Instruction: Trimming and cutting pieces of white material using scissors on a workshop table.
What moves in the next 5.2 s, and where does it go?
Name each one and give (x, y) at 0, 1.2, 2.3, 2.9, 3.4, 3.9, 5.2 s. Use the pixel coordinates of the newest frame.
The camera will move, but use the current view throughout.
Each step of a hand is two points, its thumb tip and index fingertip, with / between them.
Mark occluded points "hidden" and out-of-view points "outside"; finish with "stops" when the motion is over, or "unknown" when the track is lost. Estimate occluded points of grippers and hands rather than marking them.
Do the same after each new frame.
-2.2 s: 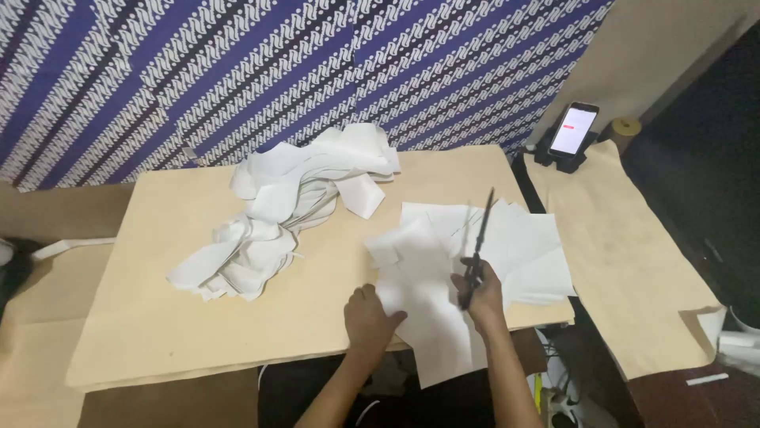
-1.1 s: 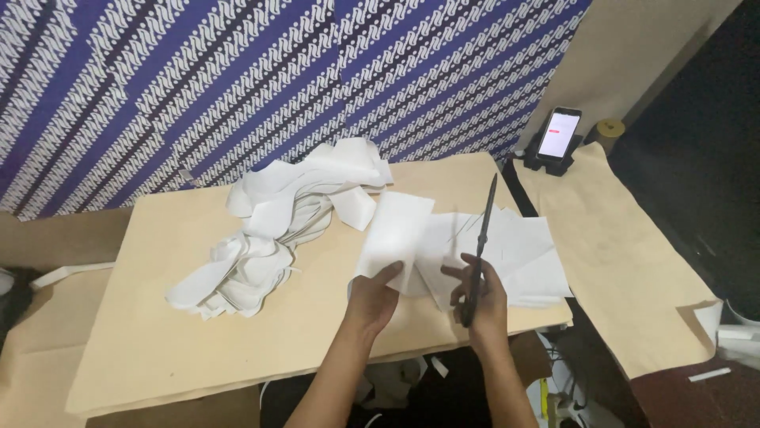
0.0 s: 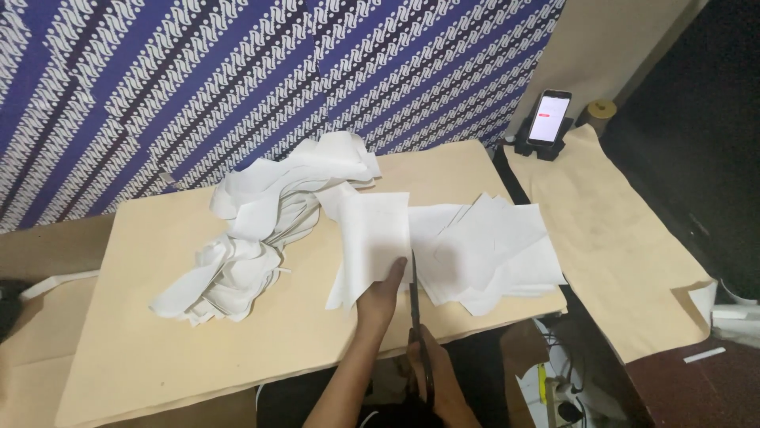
large black scissors: (417, 326) (420, 318) (428, 314) (421, 332) (418, 343) (421, 344) (424, 334)
white sheet of material: (373, 245) (383, 256) (388, 269) (379, 257) (379, 266) (381, 265) (390, 287)
left hand: (401, 257)/(386, 250) (410, 271)/(401, 277) (422, 290)/(411, 322) (384, 277)/(377, 257) (371, 296)/(371, 269) (376, 302)/(375, 262) (386, 318)/(380, 269)
right hand: (413, 330)/(407, 345) (414, 331)/(406, 351) (420, 322)/(406, 337) (419, 344)/(420, 368) (421, 346)/(412, 369) (410, 354)/(413, 341) (416, 359)/(419, 362)

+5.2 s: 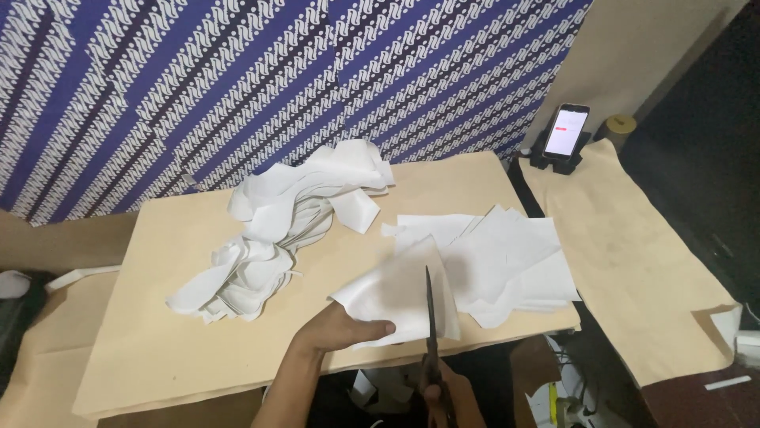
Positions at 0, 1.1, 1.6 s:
white sheet of material: (399, 295) (382, 297) (383, 297)
left hand: (394, 325)/(389, 276) (372, 313)/(383, 277) (372, 315)/(385, 279)
right hand: (423, 369)/(426, 373) (430, 357)/(432, 394) (428, 394)/(428, 401)

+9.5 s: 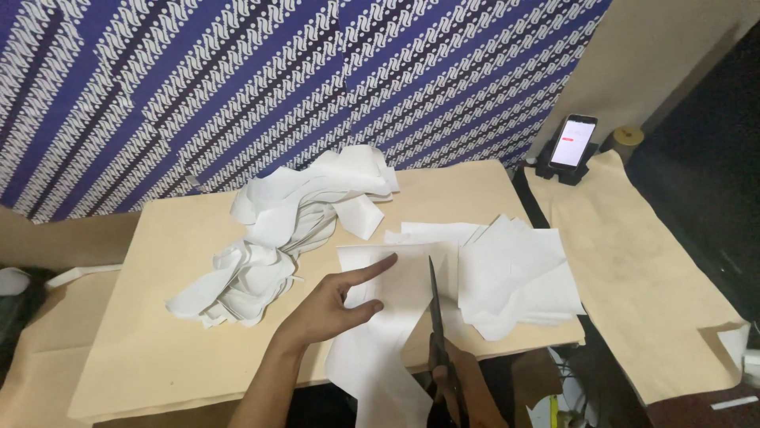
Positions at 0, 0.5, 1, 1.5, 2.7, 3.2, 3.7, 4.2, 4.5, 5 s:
large black scissors: (438, 335) (438, 328) (442, 326) (466, 301) (418, 355) (422, 356) (422, 355) (421, 350) (423, 346) (434, 334)
white sheet of material: (382, 321) (380, 327) (377, 329) (402, 285) (349, 275) (362, 280) (367, 277) (362, 277) (368, 272) (392, 289)
left hand: (377, 305)/(393, 261) (377, 308)/(395, 264) (378, 304)/(395, 276) (378, 293)/(388, 284) (387, 288)/(356, 267) (400, 296)/(358, 268) (401, 297)/(373, 271) (402, 294)/(376, 265) (405, 291)/(384, 266) (421, 312)/(400, 287)
right hand: (434, 361)/(428, 362) (441, 360)/(443, 379) (435, 339)/(440, 363) (415, 304)/(423, 308) (417, 370)/(411, 369) (427, 396)/(418, 358) (420, 389)/(402, 376) (418, 380)/(409, 386) (412, 379)/(411, 380) (429, 365)/(424, 342)

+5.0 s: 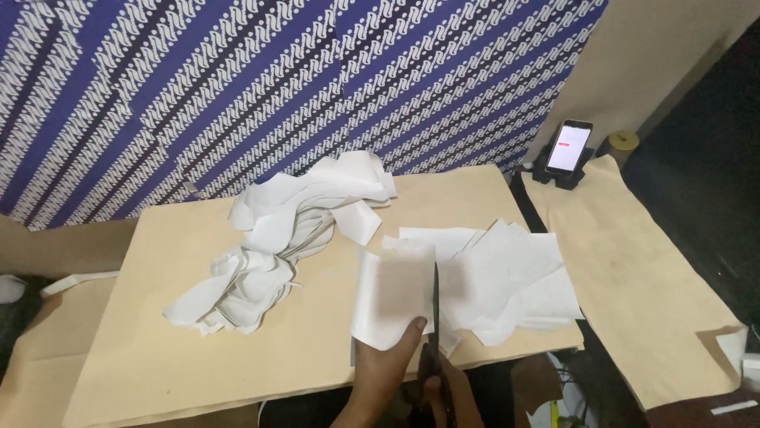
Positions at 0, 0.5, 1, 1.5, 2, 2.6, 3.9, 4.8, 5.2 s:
large black scissors: (435, 340) (434, 342) (424, 362) (426, 364) (427, 361) (428, 358) (428, 357) (428, 354) (431, 351)
white sheet of material: (392, 295) (388, 294) (367, 287) (377, 286) (380, 285) (380, 285) (380, 288) (382, 295) (387, 305)
left hand: (421, 317)/(400, 293) (419, 317)/(400, 292) (375, 301)/(370, 267) (397, 316)/(385, 271) (400, 317)/(388, 272) (402, 316)/(391, 273) (403, 322)/(393, 274) (406, 331)/(399, 279) (412, 339)/(397, 280)
right hand: (429, 371)/(424, 348) (425, 374)/(423, 379) (420, 397)/(422, 398) (428, 372)/(420, 386) (425, 395)/(417, 371) (433, 357)/(424, 388) (419, 386)/(420, 386) (420, 387)/(416, 396) (427, 382)/(428, 386)

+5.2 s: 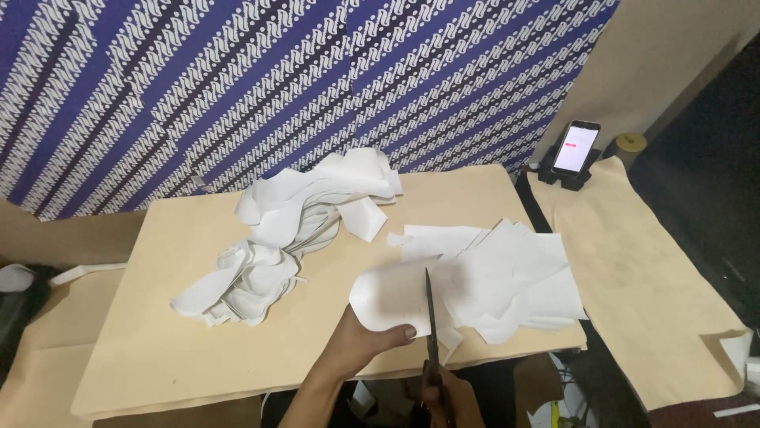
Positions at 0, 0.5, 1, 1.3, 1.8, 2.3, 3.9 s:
large black scissors: (433, 347) (433, 348) (425, 365) (433, 371) (434, 383) (433, 380) hidden
white sheet of material: (393, 297) (394, 297) (387, 301) (388, 291) (394, 313) (399, 313) (411, 324)
left hand: (417, 331)/(403, 274) (416, 331)/(405, 276) (386, 294)/(366, 241) (389, 311)/(391, 255) (388, 336)/(398, 266) (392, 335)/(406, 266) (399, 332)/(399, 272)
right hand: (429, 378)/(430, 382) (420, 382)/(421, 389) (427, 404)/(423, 406) (443, 402)/(436, 402) (435, 387)/(429, 406) (436, 420)/(423, 411) unknown

